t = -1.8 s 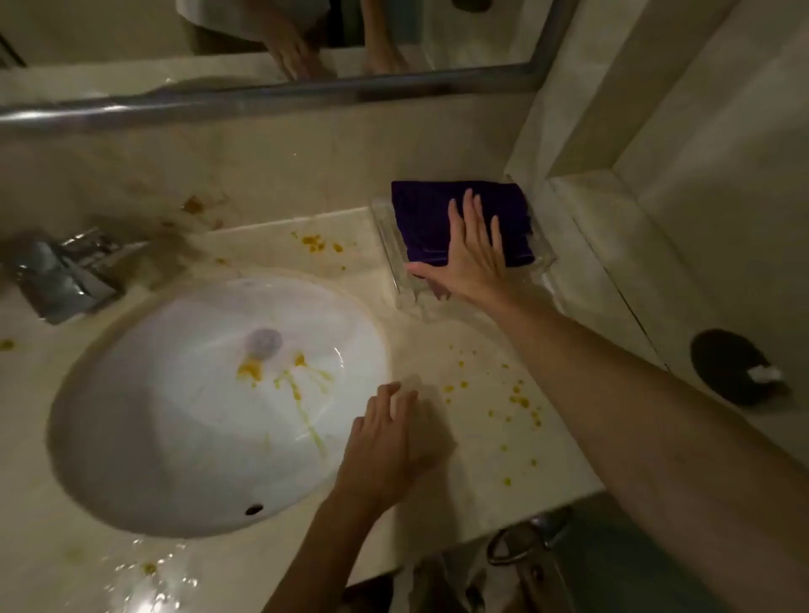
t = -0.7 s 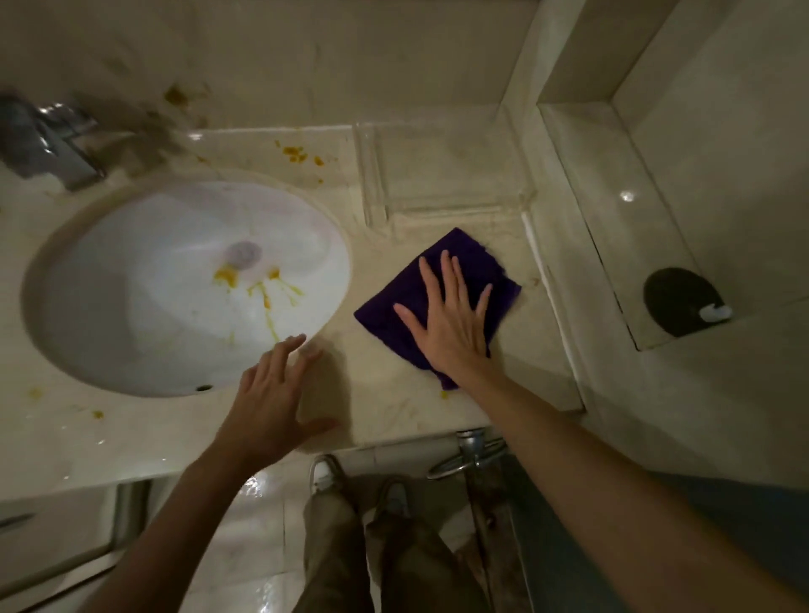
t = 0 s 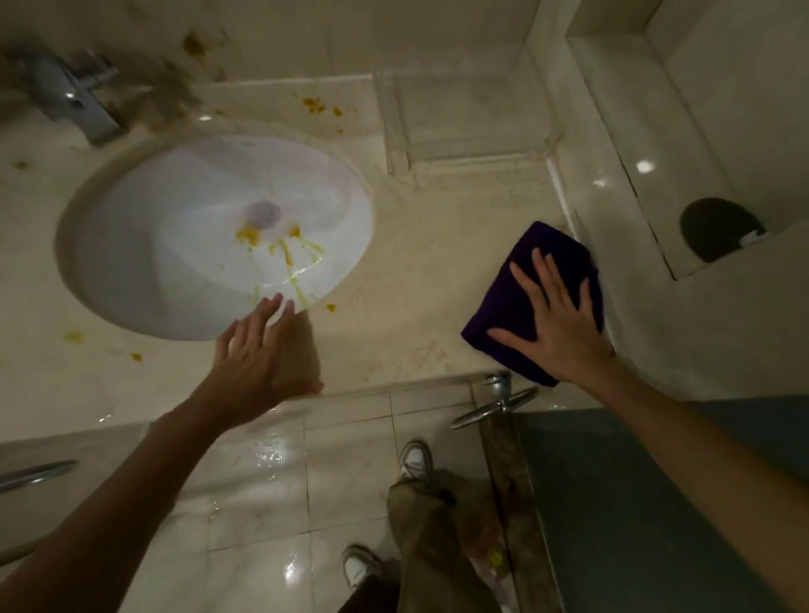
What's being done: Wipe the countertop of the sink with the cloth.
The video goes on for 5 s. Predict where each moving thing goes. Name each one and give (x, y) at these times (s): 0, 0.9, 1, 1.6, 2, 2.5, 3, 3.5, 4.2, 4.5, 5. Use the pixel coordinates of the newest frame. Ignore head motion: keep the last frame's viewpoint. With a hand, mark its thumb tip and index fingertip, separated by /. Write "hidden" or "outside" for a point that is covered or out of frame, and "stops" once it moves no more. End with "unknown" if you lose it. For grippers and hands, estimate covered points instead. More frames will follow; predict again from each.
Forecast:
purple cloth: (536, 301) (542, 284) (531, 304) (313, 331) (449, 309) (64, 359) (137, 375) outside outside outside outside
left hand: (327, 390)/(289, 301) (309, 386)/(273, 321) (311, 386)/(274, 318) (227, 413)/(201, 333) (224, 404)/(198, 336) outside outside outside outside outside outside
right hand: (495, 331)/(519, 263) (511, 311)/(534, 246) (488, 330)/(519, 264) (290, 377)/(275, 303) (434, 385)/(425, 308) outside/(30, 331) (114, 446)/(118, 363) outside outside outside outside

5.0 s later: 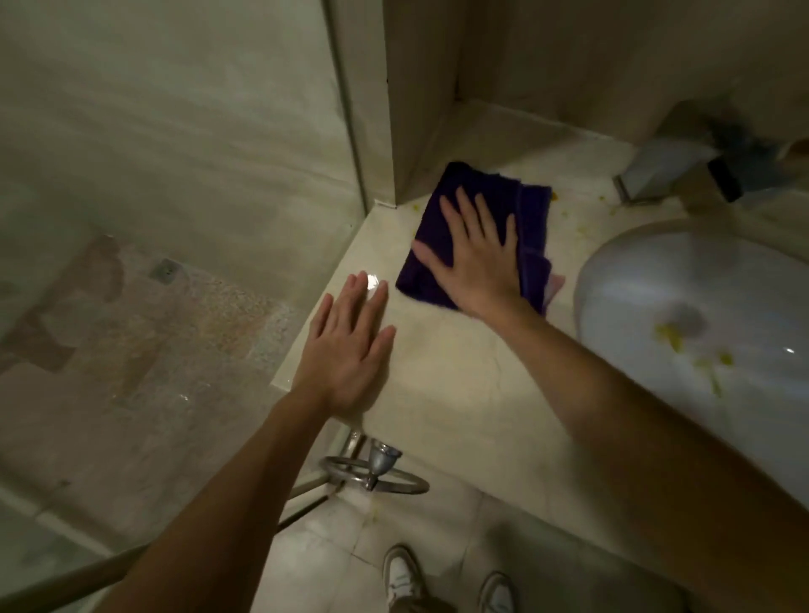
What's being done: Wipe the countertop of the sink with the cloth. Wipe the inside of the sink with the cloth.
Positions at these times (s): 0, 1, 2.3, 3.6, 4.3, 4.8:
purple cloth: (478, 240) (465, 188) (563, 228) (574, 303) outside outside
left hand: (389, 323)/(381, 278) (396, 333)/(388, 277) (469, 313)/(457, 247) (556, 299)/(559, 279) outside (672, 282)/(664, 261)
right hand: (420, 241)/(449, 201) (416, 181)/(442, 156) (514, 227)/(549, 189) (583, 279)/(579, 232) outside outside

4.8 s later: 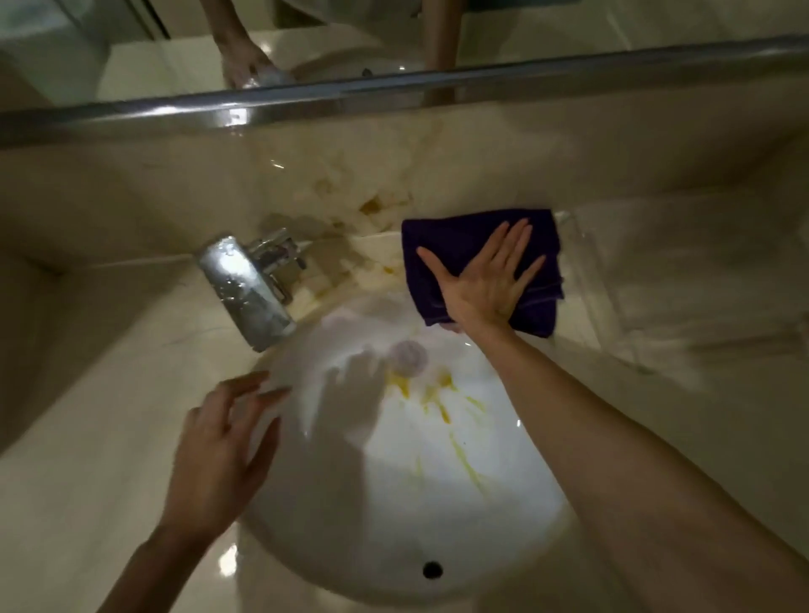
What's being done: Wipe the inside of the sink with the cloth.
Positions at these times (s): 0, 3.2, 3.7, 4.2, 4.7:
purple cloth: (483, 270) (338, 452) (497, 426) (372, 438) (526, 419)
left hand: (278, 424)/(283, 388) (273, 433)/(231, 351) stops
right hand: (422, 251)/(512, 229) (333, 501)/(298, 480) (480, 466)/(452, 426) (332, 482)/(303, 458) (478, 435)/(470, 389)

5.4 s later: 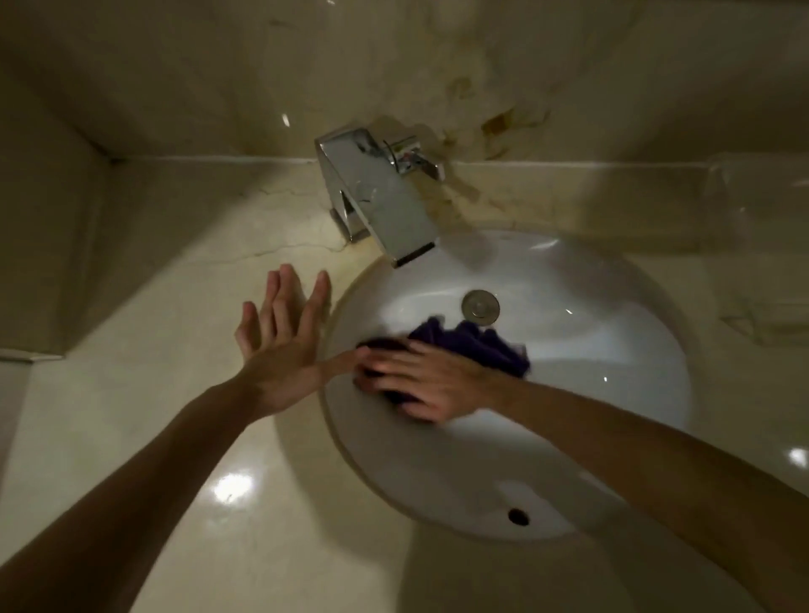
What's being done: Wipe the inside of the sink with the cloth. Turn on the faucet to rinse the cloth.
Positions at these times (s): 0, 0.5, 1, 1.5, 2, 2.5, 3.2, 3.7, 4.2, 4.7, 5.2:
purple cloth: (437, 364) (609, 428) (406, 427) (453, 399) (453, 396) (455, 403) (434, 325) (418, 335) (436, 323) (426, 333) (446, 304)
left hand: (368, 350)/(327, 271) (369, 363)/(326, 269) (365, 357)/(326, 272) (317, 184)/(315, 160) (429, 186)/(438, 168) (428, 125)/(427, 127) (446, 337)/(433, 312) (431, 345)/(420, 287) (438, 348)/(430, 326) (403, 354)/(393, 284) (449, 366)/(446, 327)
right hand: (398, 401)/(368, 374) (558, 442)/(543, 395) (362, 437)/(352, 375) (405, 426)/(409, 356) (442, 412)/(451, 365) (393, 373)/(443, 334) (429, 263)/(443, 265) (439, 262)/(443, 255) (469, 266)/(460, 263) (416, 285)/(406, 317) (455, 303)/(449, 263)

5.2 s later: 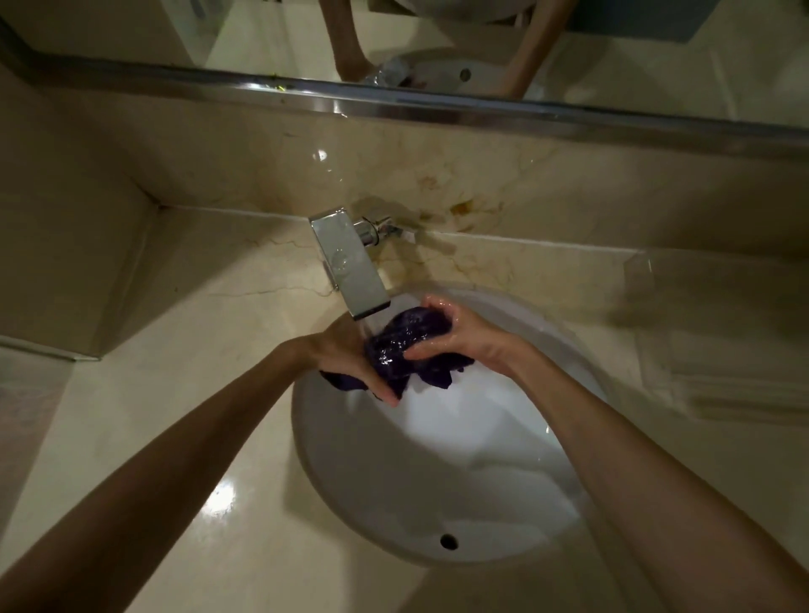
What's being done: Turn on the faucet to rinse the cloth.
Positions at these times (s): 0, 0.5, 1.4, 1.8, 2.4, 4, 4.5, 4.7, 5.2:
purple cloth: (402, 351) (406, 363) (349, 375) (342, 354) (405, 334) (392, 361) (355, 392) (336, 371) (362, 336)
left hand: (396, 403)/(402, 369) (365, 350)/(370, 332) (372, 401)/(366, 392) (299, 396)/(321, 356) (380, 361)/(374, 319) (361, 382)/(370, 354) (377, 420)/(378, 421) (346, 407)/(338, 398) (342, 364)/(348, 320)
right hand: (408, 351)/(410, 317) (410, 323)/(364, 364) (383, 344)/(381, 324) (392, 379)/(381, 348) (425, 370)/(419, 323) (413, 379)/(408, 366) unknown

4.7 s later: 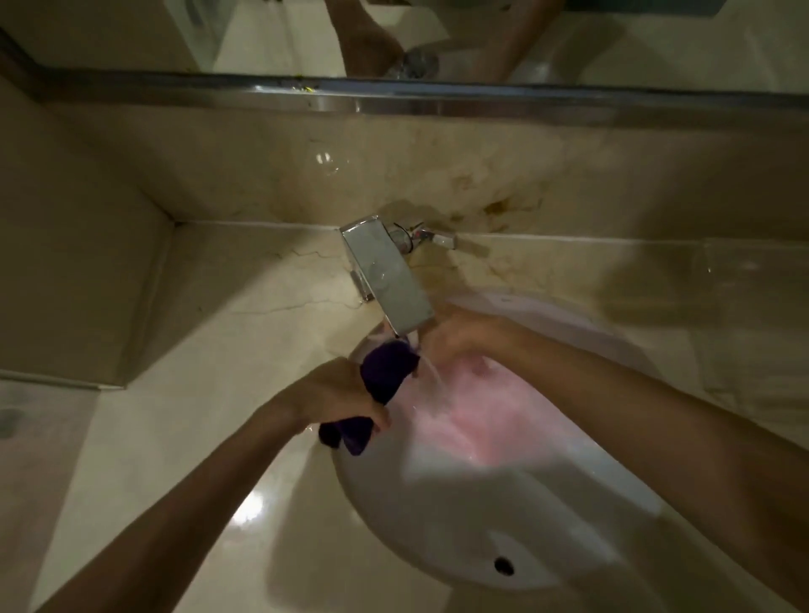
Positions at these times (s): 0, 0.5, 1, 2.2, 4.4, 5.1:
purple cloth: (374, 389) (398, 349) (456, 347) (487, 428) (405, 491) (486, 500)
chrome faucet handle: (432, 236) (432, 236) (432, 236) (432, 236) (431, 237) (433, 256)
left hand: (389, 428)/(378, 418) (381, 381)/(383, 334) (436, 396)/(433, 352) (441, 377)/(472, 360) (485, 574)/(481, 603) outside/(471, 500)

